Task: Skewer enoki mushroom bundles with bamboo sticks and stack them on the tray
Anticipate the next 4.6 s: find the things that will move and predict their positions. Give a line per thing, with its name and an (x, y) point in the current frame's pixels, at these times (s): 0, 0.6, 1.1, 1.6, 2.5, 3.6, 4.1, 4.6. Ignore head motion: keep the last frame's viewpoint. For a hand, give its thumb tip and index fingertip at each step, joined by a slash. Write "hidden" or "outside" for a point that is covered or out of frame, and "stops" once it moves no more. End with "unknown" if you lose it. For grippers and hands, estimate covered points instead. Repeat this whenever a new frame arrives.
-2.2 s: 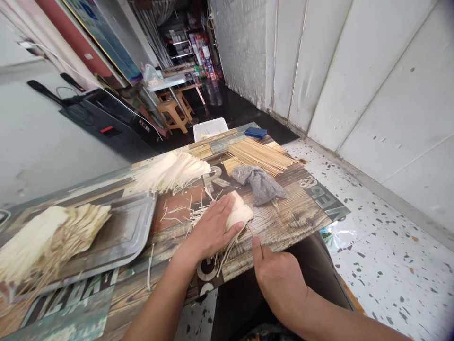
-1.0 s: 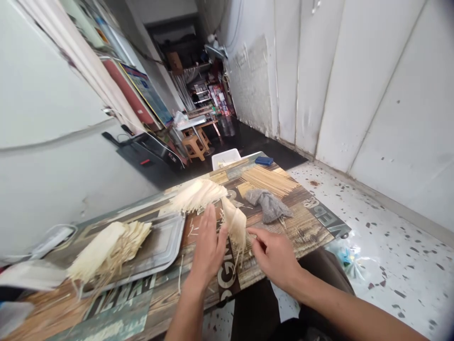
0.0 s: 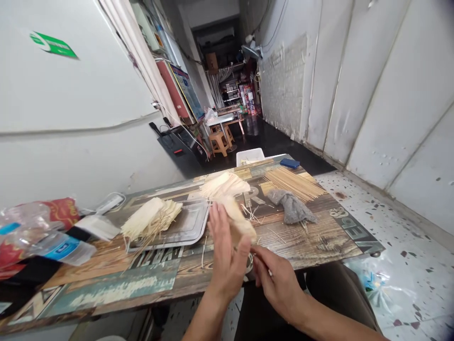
wide enoki mushroom bundle on a bamboo skewer: (238, 220) (252, 230) (251, 230) (250, 230) (252, 231) (192, 190) (143, 192) (147, 217)
left hand: (248, 232)/(225, 203) (254, 249)/(247, 226) (257, 253)/(249, 232) (263, 255)/(254, 232) (241, 231)/(231, 209) (195, 241)/(204, 239) (209, 244)/(211, 254) (216, 247)/(215, 254)
right hand: (258, 258)/(246, 250) (278, 247)/(274, 237) (265, 244)/(260, 228) (264, 230)/(256, 222) (274, 265)/(275, 275) (213, 190)/(222, 192) (162, 190)/(170, 192) (149, 205)/(148, 210)

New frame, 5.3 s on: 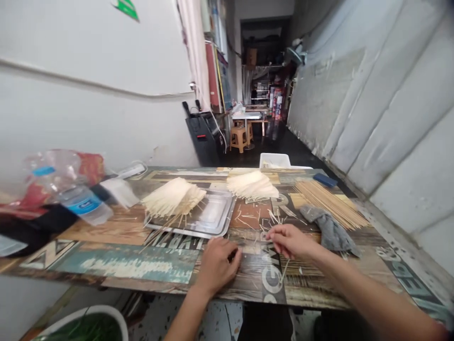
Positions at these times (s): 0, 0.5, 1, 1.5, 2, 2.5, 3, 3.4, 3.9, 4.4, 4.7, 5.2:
wide enoki mushroom bundle on a bamboo skewer: (167, 196) (167, 196) (167, 196) (167, 196) (167, 196) (167, 196) (167, 196) (167, 194) (148, 193) (294, 251) (331, 261) (334, 261)
narrow enoki mushroom bundle: hidden (244, 182) (244, 182) (239, 162) (280, 227) (280, 240) stops
bamboo skewer: hidden hidden hidden (338, 220) (336, 236) (311, 228) hidden hidden hidden hidden hidden hidden
left hand: (240, 248)/(239, 254) (259, 186)/(254, 170) (255, 179)/(253, 173) (245, 160)/(241, 156) (284, 231)/(293, 220) (261, 239)/(264, 222) (195, 272)/(203, 259) (173, 279)/(181, 265) (81, 253)/(64, 233) (272, 246)/(269, 232) (319, 247)/(312, 247) (332, 246)/(326, 247)
right hand: (269, 232)/(267, 238) (343, 213)/(345, 215) (333, 214)/(337, 210) (358, 237)/(355, 240) (359, 257)/(353, 257) (324, 245)/(333, 254) unknown

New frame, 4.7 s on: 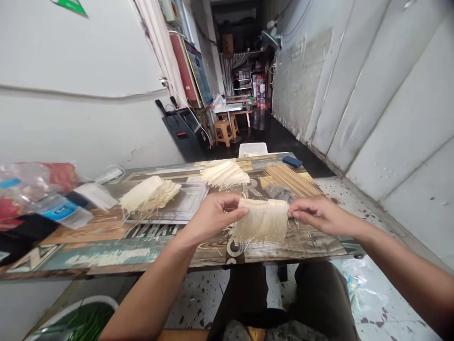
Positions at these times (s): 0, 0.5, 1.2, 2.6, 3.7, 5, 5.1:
wide enoki mushroom bundle on a bamboo skewer: (262, 220) (268, 220) (267, 225) (319, 225) (254, 220) (139, 189) (143, 191)
thin strip of enoki mushrooms: hidden hidden (253, 208) (241, 189) (257, 182) stops
left hand: (248, 210)/(248, 211) (262, 208)/(261, 211) (260, 211)/(258, 214) (258, 182)/(252, 182) (249, 223)/(250, 217) unknown
right hand: (293, 215)/(291, 220) (267, 214)/(261, 198) (263, 213)/(264, 215) (316, 197)/(311, 203) (251, 192)/(255, 198) (167, 193)/(172, 191) (180, 193)/(185, 192)

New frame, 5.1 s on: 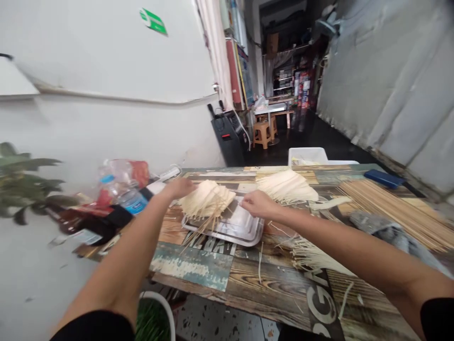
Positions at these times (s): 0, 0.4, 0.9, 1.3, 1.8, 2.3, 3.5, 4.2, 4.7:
narrow enoki mushroom bundle: (321, 258) (321, 258) (334, 254) (337, 255) (332, 253) (336, 255) (339, 254) stops
left hand: (197, 187)/(193, 185) (252, 193)/(247, 187) (347, 277)/(348, 245) (333, 260)/(326, 222) (329, 262)/(323, 227) (348, 273)/(346, 248) (347, 263)/(344, 245) stops
right hand: (239, 207)/(242, 205) (370, 232)/(363, 235) (382, 281)/(378, 279) (440, 311)/(420, 306) (416, 298)/(409, 297) unknown

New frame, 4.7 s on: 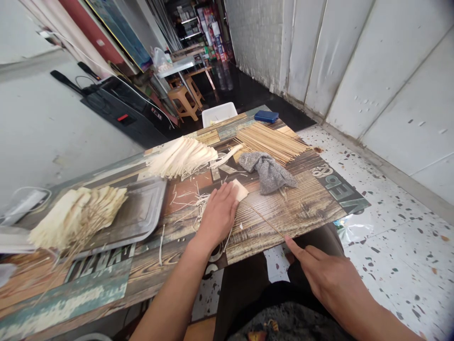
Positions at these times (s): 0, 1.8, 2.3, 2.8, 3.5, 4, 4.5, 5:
narrow enoki mushroom bundle: (230, 197) (213, 187) (224, 213) (231, 207) (232, 203) stops
bamboo skewer: (267, 220) hidden (283, 214) (281, 220) (272, 229) stops
left hand: (236, 201)/(238, 187) (209, 183)/(211, 187) (229, 196)/(225, 205) (243, 228)/(241, 197) (251, 227)/(243, 200) (252, 227)/(246, 200) stops

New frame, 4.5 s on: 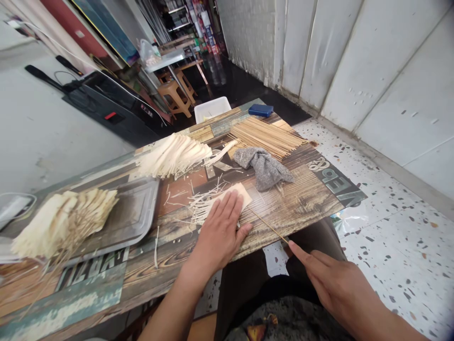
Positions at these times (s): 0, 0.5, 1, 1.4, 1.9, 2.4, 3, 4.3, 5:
bamboo skewer: (270, 226) (270, 227) (269, 226) (267, 225) (265, 223) (264, 223) (261, 222) (256, 221) (256, 222)
right hand: (311, 265)/(289, 243) (312, 266)/(290, 243) (310, 265)/(289, 243) (309, 264)/(288, 242) (308, 264)/(286, 241) (303, 263)/(282, 240) (295, 259)/(276, 237) (286, 253)/(267, 233) (286, 253)/(268, 232)

